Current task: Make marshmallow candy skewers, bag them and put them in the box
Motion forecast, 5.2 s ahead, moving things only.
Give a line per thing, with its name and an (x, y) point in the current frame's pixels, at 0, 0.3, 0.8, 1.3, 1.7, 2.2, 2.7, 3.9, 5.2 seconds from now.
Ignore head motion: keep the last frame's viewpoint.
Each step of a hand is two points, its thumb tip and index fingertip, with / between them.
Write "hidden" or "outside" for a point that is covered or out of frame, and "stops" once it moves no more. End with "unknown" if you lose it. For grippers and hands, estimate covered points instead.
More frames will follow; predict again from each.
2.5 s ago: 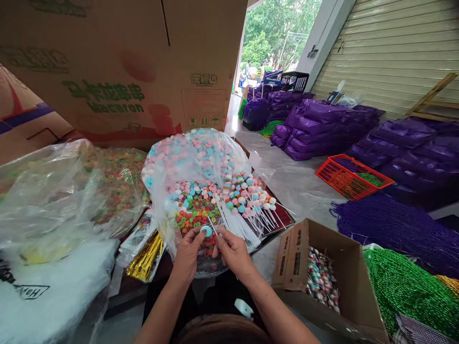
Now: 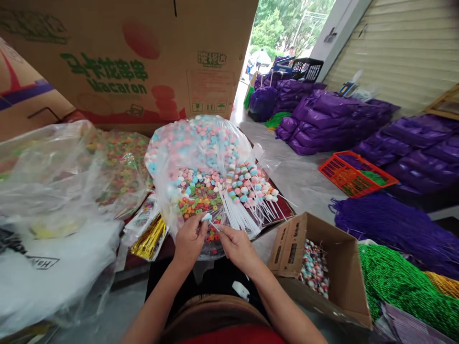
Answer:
white skewer stick: (219, 230) (219, 232) (210, 228) (225, 228) (230, 221) (235, 222) (229, 225) (226, 226) (213, 232)
blue and white marshmallow: (207, 218) (209, 220) (198, 213) (221, 221) (230, 217) (234, 218) (227, 220) (225, 224) (213, 233)
green gummy ring: hidden hidden hidden hidden hidden hidden hidden (222, 219) (211, 228)
left hand: (207, 222)/(208, 216) (209, 221)/(210, 217) (200, 216)/(198, 210) (215, 227)/(220, 216) (186, 199)/(190, 201) (187, 199)/(190, 198) (195, 200)/(195, 203) (217, 222)/(221, 222) (197, 211)/(192, 210)
right hand: (218, 232)/(208, 235) (219, 232)/(209, 237) (211, 237)/(208, 247) (220, 227)/(220, 236) (229, 223)/(226, 230) (233, 223)/(230, 229) (226, 226)/(224, 233) (223, 228)/(223, 237) (213, 236)/(212, 247)

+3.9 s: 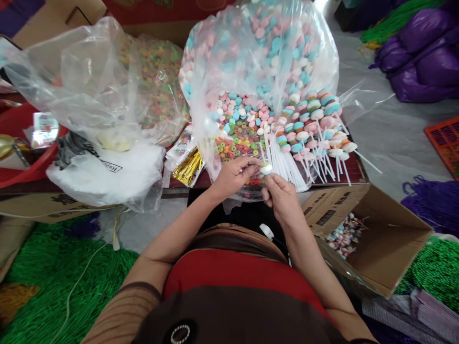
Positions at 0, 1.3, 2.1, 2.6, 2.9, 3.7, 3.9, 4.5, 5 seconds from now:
white skewer stick: (267, 172) (249, 174) (254, 174) (250, 179) (253, 178) (273, 172) (273, 173) (269, 173) (269, 173)
blue and white marshmallow: (266, 169) (249, 175) (253, 174) (249, 178) (252, 177) (273, 172) (272, 172) stops
green gummy ring: (264, 163) (248, 171) (252, 170) (248, 173) (250, 174) (272, 167) (272, 167) stops
orange gummy ring: hidden (233, 150) (231, 151) (239, 155) (243, 158) (272, 164) (272, 165) stops
left hand: (257, 165)/(261, 166) (235, 150)/(228, 147) (230, 157)/(234, 147) (244, 157)/(242, 148) (246, 159)/(243, 136) (218, 133)/(223, 132) (217, 135)/(222, 130) (220, 128)/(221, 127) (223, 132)/(226, 130)
right hand: (264, 173)/(260, 182) (250, 179)/(245, 189) (252, 178)/(245, 186) (248, 182)/(244, 192) (252, 182)/(246, 188) (270, 175)/(263, 184) (271, 176)/(263, 185) (267, 175)/(259, 185) (267, 176)/(260, 185)

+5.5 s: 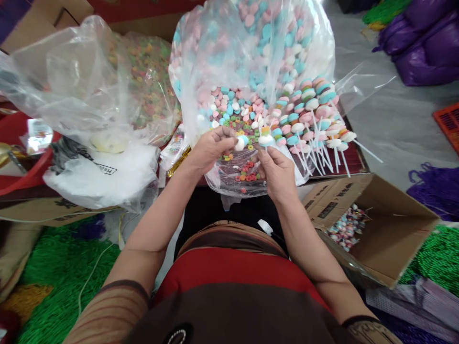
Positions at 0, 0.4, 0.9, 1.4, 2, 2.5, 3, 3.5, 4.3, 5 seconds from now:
white skewer stick: (266, 145) (261, 148) (261, 153) (251, 169) (251, 178) (251, 180) (255, 183) (255, 176) (267, 170) (271, 171)
blue and white marshmallow: (266, 140) (261, 142) (260, 147) (251, 169) (252, 178) (250, 179) (254, 182) (254, 173) (267, 167) (270, 169)
green gummy ring: (265, 135) (261, 137) (260, 140) (249, 163) (248, 173) (247, 175) (250, 178) (252, 170) (266, 163) (269, 164)
orange gummy ring: (265, 131) (261, 133) (260, 137) (248, 159) (247, 171) (245, 172) (248, 175) (251, 167) (265, 160) (269, 162)
blue marshmallow: (245, 140) (254, 152) (247, 157) (231, 151) (235, 155) (233, 156) (242, 164) (250, 164) (265, 157) (268, 157)
white marshmallow: (240, 145) (247, 157) (246, 154) (230, 147) (235, 152) (233, 154) (241, 161) (250, 162) (265, 153) (268, 154)
left hand: (237, 141)/(233, 139) (246, 153)/(243, 151) (251, 161)/(251, 157) (237, 149)/(232, 149) (238, 157)/(239, 149) (236, 156)/(234, 150) (245, 165)/(246, 158) (249, 168)/(255, 157) (239, 150)/(247, 147) (227, 151)/(226, 151)
right hand: (257, 148)/(254, 156) (252, 150)/(254, 156) (247, 155)/(253, 160) (251, 176)/(242, 181) (251, 184)/(247, 192) (251, 186)/(245, 193) (256, 189)/(254, 201) (249, 177)/(251, 189) (266, 171)/(263, 181) (271, 172)/(267, 181)

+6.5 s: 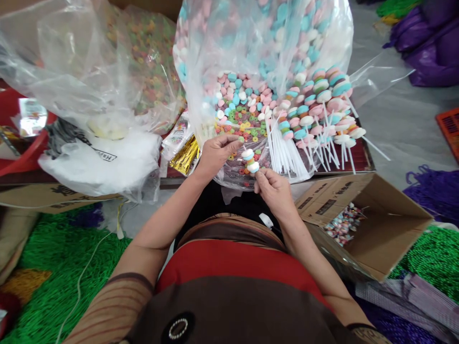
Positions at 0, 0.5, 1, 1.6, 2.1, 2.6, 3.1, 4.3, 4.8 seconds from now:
white skewer stick: (254, 168) (261, 167) (267, 165) (257, 169) (257, 169) (262, 167) (270, 164) (292, 149) (281, 140)
blue and white marshmallow: (253, 167) (261, 166) (267, 163) (257, 168) (257, 168) (261, 166) (270, 163) (292, 148) (281, 138)
blue marshmallow: (248, 157) (260, 155) (264, 152) (253, 158) (253, 157) (256, 156) (267, 153) (298, 133) (285, 119)
white marshmallow: (247, 154) (260, 152) (264, 149) (252, 155) (252, 154) (256, 153) (266, 150) (299, 129) (286, 115)
pink marshmallow: hidden hidden hidden hidden hidden hidden hidden (241, 111) (263, 144)
left hand: (246, 139)/(241, 141) (250, 141)/(248, 149) (237, 151)/(237, 154) (250, 143)/(238, 142) (252, 146)/(247, 148) (256, 140)/(251, 144) (238, 112)/(239, 117) (239, 113)/(237, 111) (255, 141)/(252, 136)
right hand: (255, 171)/(254, 181) (262, 169)/(258, 177) (268, 167)/(263, 176) (259, 172)/(257, 181) (258, 171)/(254, 178) (262, 169)/(264, 175) (271, 166)/(268, 176) (273, 150)/(273, 153) (265, 139)/(258, 148)

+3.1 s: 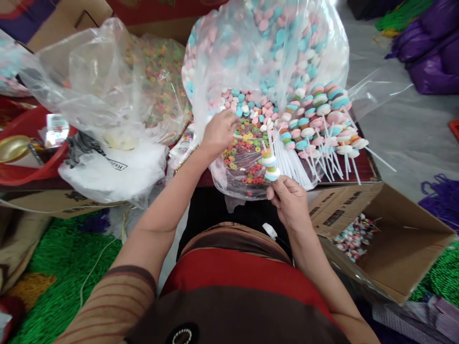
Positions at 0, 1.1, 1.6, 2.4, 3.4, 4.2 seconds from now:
white skewer stick: (273, 175) (294, 160) (282, 151) (273, 154) (268, 183) (253, 178)
blue and white marshmallow: (273, 174) (294, 159) (282, 149) (273, 152) (267, 182) (253, 177)
blue marshmallow: (269, 163) (299, 145) (286, 132) (273, 137) (260, 171) (246, 166)
white marshmallow: (268, 161) (300, 141) (286, 128) (273, 133) (259, 168) (245, 164)
pink marshmallow: hidden (244, 124) (265, 155) (251, 155) (250, 157) (241, 155)
left hand: (241, 125)/(242, 129) (242, 125)/(240, 124) (257, 153)/(255, 147) (259, 153)/(253, 152) (254, 157)/(251, 154) (240, 146)/(236, 149)
right hand: (273, 176)/(271, 186) (275, 161)/(275, 164) (267, 151)/(260, 158) (267, 159)/(265, 165) (266, 188)/(259, 193) (256, 182)/(250, 185)

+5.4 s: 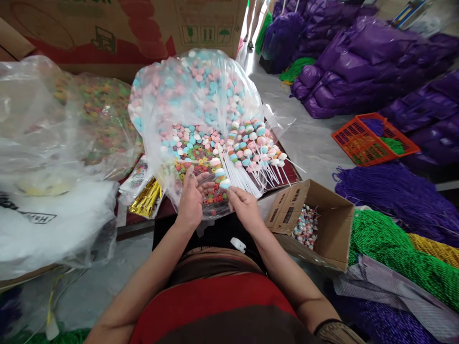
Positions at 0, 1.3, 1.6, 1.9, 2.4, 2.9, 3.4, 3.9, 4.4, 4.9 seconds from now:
white skewer stick: (225, 184) (246, 151) hidden hidden hidden hidden hidden hidden hidden hidden
packet of gold twist ties: (146, 194) (146, 194) (146, 194) (146, 194) (148, 201) (156, 189) (158, 189) (149, 185) (148, 180) (148, 179)
clear bag of pastel marshmallows: (194, 119) (194, 119) (194, 119) (194, 119) (194, 119) (194, 119) (196, 119) (201, 114) (197, 117) (203, 112)
left hand: (195, 172)/(196, 167) (173, 176)/(198, 174) (183, 170)/(212, 161) (185, 170)/(197, 151) (151, 173)/(158, 168) (139, 170)/(141, 171) (155, 174)/(144, 168) (158, 181)/(158, 173) (165, 196)/(170, 189) (160, 196)/(167, 187)
right hand: (226, 191)/(221, 196) (235, 149)/(231, 139) (195, 174)/(185, 168) (195, 177)/(186, 156) (210, 178)/(211, 164) (215, 191)/(213, 184) (177, 206)/(176, 188) (200, 182)/(197, 168) (180, 199)/(170, 194) (201, 179)/(192, 171)

